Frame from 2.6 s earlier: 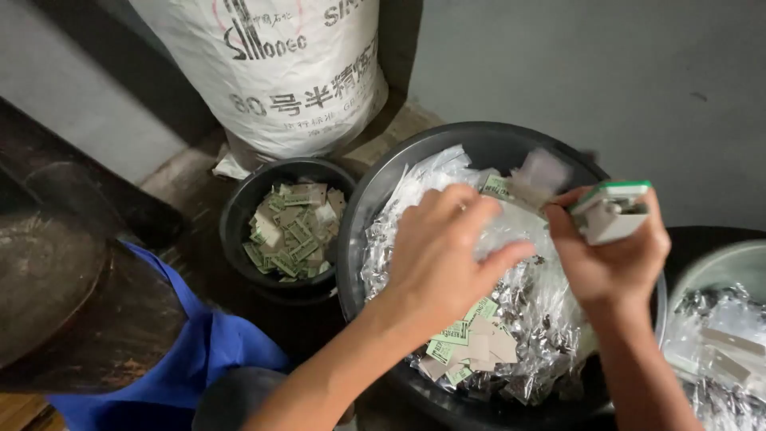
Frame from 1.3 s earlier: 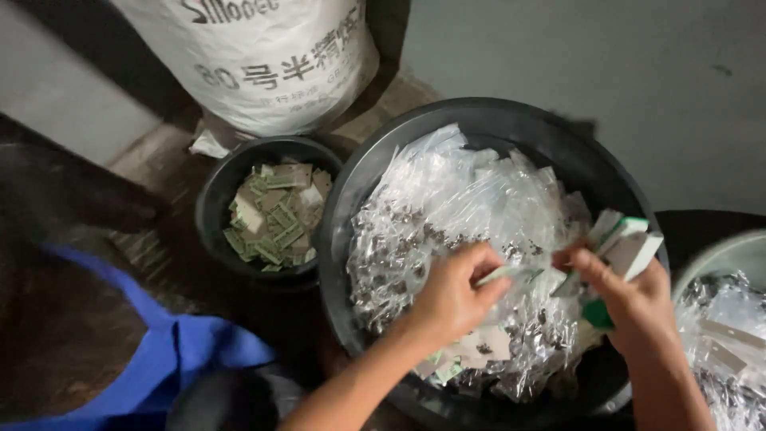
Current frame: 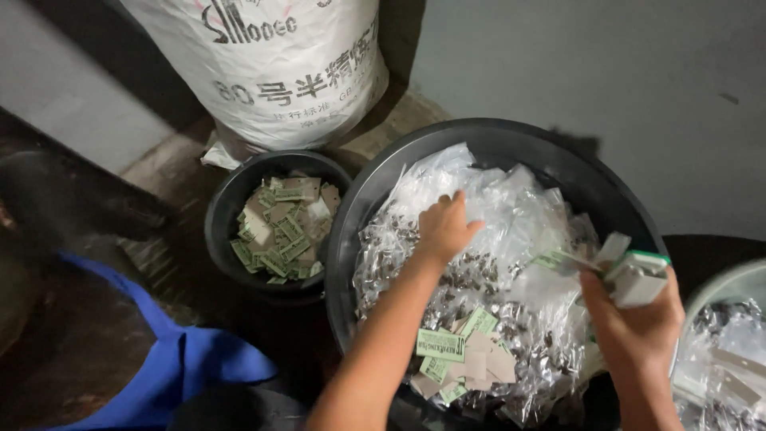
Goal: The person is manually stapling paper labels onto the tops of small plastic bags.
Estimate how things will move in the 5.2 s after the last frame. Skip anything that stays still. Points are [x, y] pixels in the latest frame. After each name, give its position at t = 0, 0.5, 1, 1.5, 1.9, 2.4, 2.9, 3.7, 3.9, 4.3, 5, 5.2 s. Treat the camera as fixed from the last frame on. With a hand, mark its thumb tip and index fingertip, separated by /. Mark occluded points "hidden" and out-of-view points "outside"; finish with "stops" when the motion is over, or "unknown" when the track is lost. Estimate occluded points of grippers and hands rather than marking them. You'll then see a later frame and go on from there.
green and white stapler: [637, 277] [611, 261] [611, 213] [620, 257] [666, 277] [553, 269] [673, 283] [583, 269] [600, 252] [641, 283] [588, 234] [569, 232]
bunch of small plastic bags with green paper label: [554, 275] [546, 266] [518, 232] [529, 267] [525, 285] [510, 320] [584, 268] [517, 257] [522, 243] [548, 292] [525, 281] [502, 292]
left hand: [480, 223]/[464, 198] [484, 190]/[475, 204] [512, 277]/[492, 254] [538, 283]/[531, 267] [511, 282]/[499, 256] [508, 321]/[506, 316] [487, 185]/[499, 182] [498, 220]/[492, 209] [555, 323]/[508, 287] [558, 286]/[579, 286] [525, 286]/[523, 270] [517, 295]/[504, 273]
right hand: [586, 282]/[623, 268] [573, 264]/[605, 253] [561, 220]/[599, 213] [554, 262]/[571, 245] [612, 249]/[640, 240] [531, 255]/[538, 273] [619, 277]/[638, 273] [537, 272]/[561, 263] [552, 249]/[571, 242] [559, 282]/[602, 261] [571, 209]/[571, 237] [546, 201]/[550, 231]

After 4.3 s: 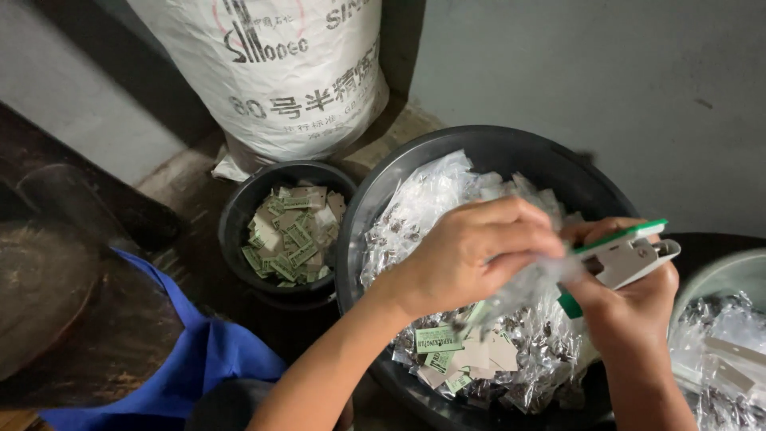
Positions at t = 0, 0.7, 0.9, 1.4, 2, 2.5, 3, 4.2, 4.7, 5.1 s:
green and white stapler: [620, 259] [575, 222] [559, 223] [542, 229] [587, 272] [558, 273] [573, 290] hidden hidden hidden
bunch of small plastic bags with green paper label: [539, 269] [520, 267] [500, 279] [501, 278] [517, 257] [504, 263] [520, 266] hidden [732, 360] [732, 360]
left hand: [546, 260]/[562, 256] [521, 271]/[518, 256] [514, 281]/[501, 261] [509, 286]/[499, 282] [523, 286]/[486, 233] [481, 275]/[473, 260] [541, 330]/[512, 196] [488, 362]/[501, 346] [441, 333]/[452, 324] [436, 352]/[440, 317]
right hand: [549, 263]/[586, 242] [559, 200]/[560, 226] [537, 196]/[542, 223] [522, 206]/[530, 237] [544, 273]/[561, 276] [532, 279]/[552, 269] [541, 288]/[540, 283] unknown

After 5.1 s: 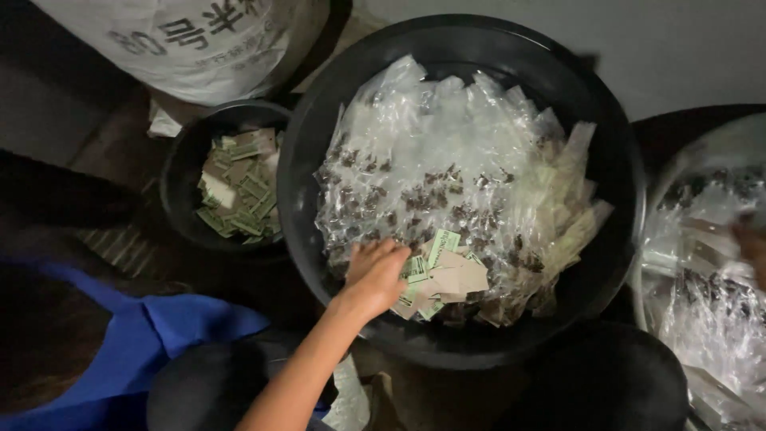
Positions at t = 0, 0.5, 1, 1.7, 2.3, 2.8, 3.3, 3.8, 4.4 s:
green and white stapler: hidden [469, 216] [654, 175] [562, 164] [589, 191] [619, 180] [544, 179] [686, 159] [599, 165]
bunch of small plastic bags with green paper label: hidden [442, 226] [571, 164] [493, 168] [504, 212] [492, 215] [475, 235] [594, 158] [524, 183]
left hand: [409, 286]/[411, 251] [447, 250]/[453, 227] [463, 97]/[438, 110] [470, 142]/[462, 159] [487, 203]/[499, 204] [484, 212]/[471, 196] [469, 234]/[461, 237] [462, 106]/[456, 118] [442, 131]/[437, 138]

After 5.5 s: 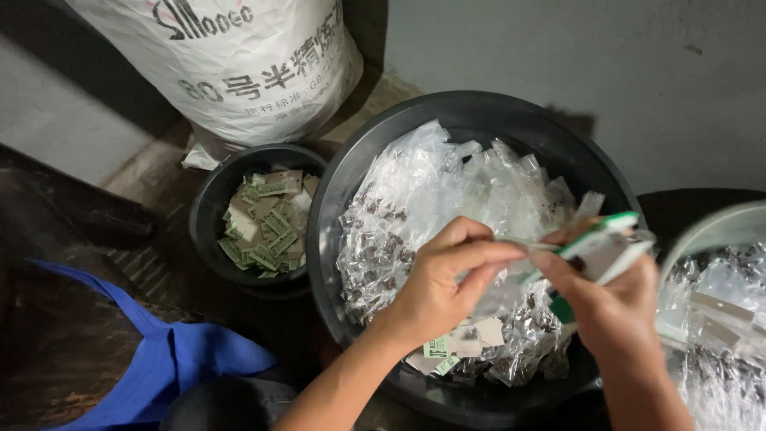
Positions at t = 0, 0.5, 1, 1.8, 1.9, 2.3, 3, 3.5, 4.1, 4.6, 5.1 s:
green and white stapler: [601, 250] [558, 240] [592, 231] [604, 233] [590, 236] [594, 226] [578, 234] [550, 204] [586, 226] [575, 246] [531, 245]
bunch of small plastic bags with green paper label: [527, 254] [516, 274] [518, 221] [524, 221] [512, 232] [524, 241] [505, 261] [496, 259] [489, 255] [506, 241] [500, 240]
left hand: [507, 275]/[521, 252] [510, 289]/[511, 283] [516, 238]/[511, 243] [464, 183]/[452, 185] [470, 178]/[458, 187] [533, 249]/[507, 213] [488, 249]/[497, 247] [496, 255]/[491, 242] [477, 256]/[464, 241] [512, 270]/[462, 213] [468, 263]/[459, 248]
right hand: [543, 254]/[558, 238] [543, 213]/[550, 250] [550, 243]/[566, 222] [555, 239]/[576, 229] [542, 243]/[563, 231] [539, 221]/[569, 208] [533, 236]/[546, 218] [538, 176]/[539, 208] [549, 209]/[559, 212] [525, 255]/[548, 247] [512, 256]/[531, 235]

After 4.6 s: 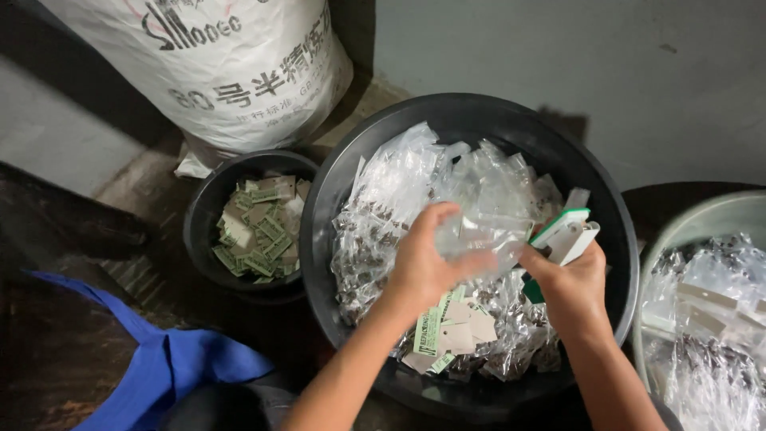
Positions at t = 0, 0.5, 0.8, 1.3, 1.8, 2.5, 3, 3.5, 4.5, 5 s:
green and white stapler: [561, 242] [519, 243] [527, 241] [533, 257] [598, 255] [739, 313] [722, 291] [590, 220] [577, 219] [558, 232]
bunch of small plastic bags with green paper label: [488, 237] [481, 237] [484, 240] [476, 233] [537, 282] [743, 293] [702, 299] stops
bunch of small plastic bags with green paper label: hidden hidden hidden hidden hidden hidden hidden [523, 212] [500, 214] [490, 225]
left hand: [500, 267]/[450, 214] [458, 262]/[450, 249] [456, 237]/[462, 202] [462, 215]/[433, 163] [518, 319]/[513, 298] [405, 314]/[412, 302] [428, 332]/[427, 310] [490, 200]/[490, 206] [462, 179]/[453, 188] [469, 195]/[453, 203]
right hand: [514, 253]/[535, 244] [501, 254]/[518, 233] [496, 262]/[520, 252] [495, 262]/[509, 256] [559, 267]/[573, 246] [732, 315]/[757, 320] [684, 296]/[705, 290] [538, 220]/[560, 214] [527, 220]/[557, 209] [523, 232]/[546, 232]

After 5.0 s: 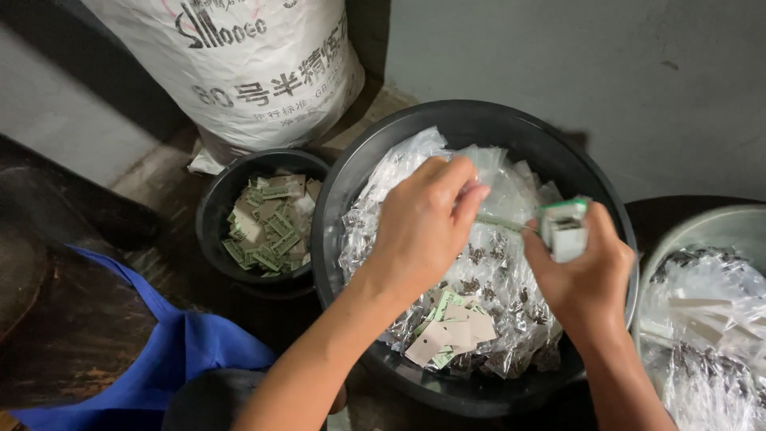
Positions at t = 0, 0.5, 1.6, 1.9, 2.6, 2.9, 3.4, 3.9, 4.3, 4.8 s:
green and white stapler: [565, 229] [584, 213] [632, 219] [564, 222] [680, 225] [691, 223] [664, 221] [635, 211] [601, 213] [629, 225]
bunch of small plastic bags with green paper label: [500, 219] [497, 215] [519, 242] [522, 268] [596, 205] [598, 208] [570, 212] [560, 212] [532, 208] [549, 226]
left hand: [483, 188]/[468, 195] [510, 260]/[487, 224] [505, 251]/[506, 240] [528, 266]/[524, 254] [450, 199]/[448, 210] [489, 186]/[464, 187] [463, 206]/[463, 205] [482, 191]/[485, 189] [533, 235]/[513, 200] [525, 229]/[547, 217]
right hand: [531, 228]/[553, 229] [530, 212]/[557, 202] [608, 197]/[610, 200] [556, 194]/[551, 221] [632, 200]/[661, 187] [640, 201]/[657, 206] [611, 204]/[631, 200] [587, 209]/[623, 205] [558, 210]/[586, 202] [569, 217]/[592, 220]

